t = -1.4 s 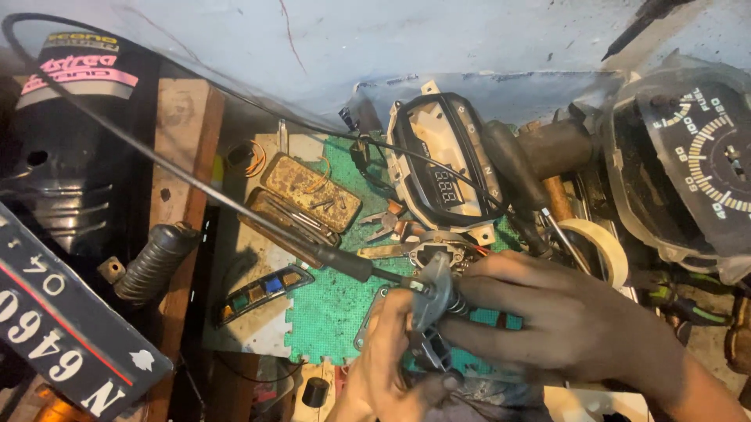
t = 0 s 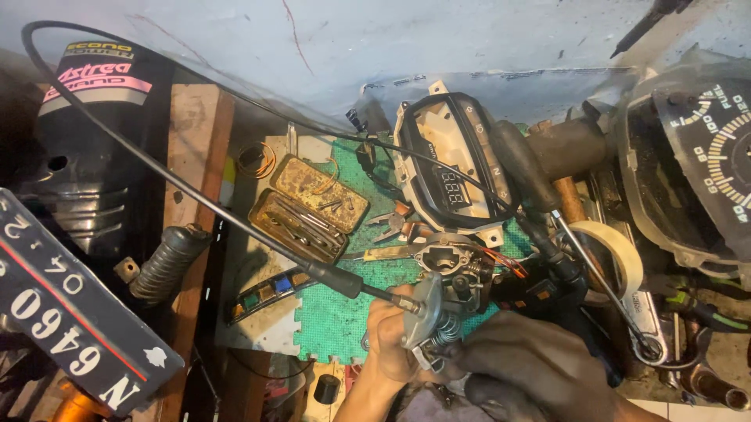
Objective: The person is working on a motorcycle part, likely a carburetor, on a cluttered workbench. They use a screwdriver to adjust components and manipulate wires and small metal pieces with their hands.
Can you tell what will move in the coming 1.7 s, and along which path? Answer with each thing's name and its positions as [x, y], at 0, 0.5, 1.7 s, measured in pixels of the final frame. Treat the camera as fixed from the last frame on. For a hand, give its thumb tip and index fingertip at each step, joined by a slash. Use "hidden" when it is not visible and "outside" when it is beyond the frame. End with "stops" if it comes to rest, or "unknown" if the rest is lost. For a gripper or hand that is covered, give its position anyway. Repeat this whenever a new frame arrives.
left hand: [446, 338]/[430, 318] [461, 350]/[426, 314] [451, 364]/[429, 320]
right hand: [464, 390]/[460, 360] [460, 379]/[456, 353] [448, 402]/[449, 350]

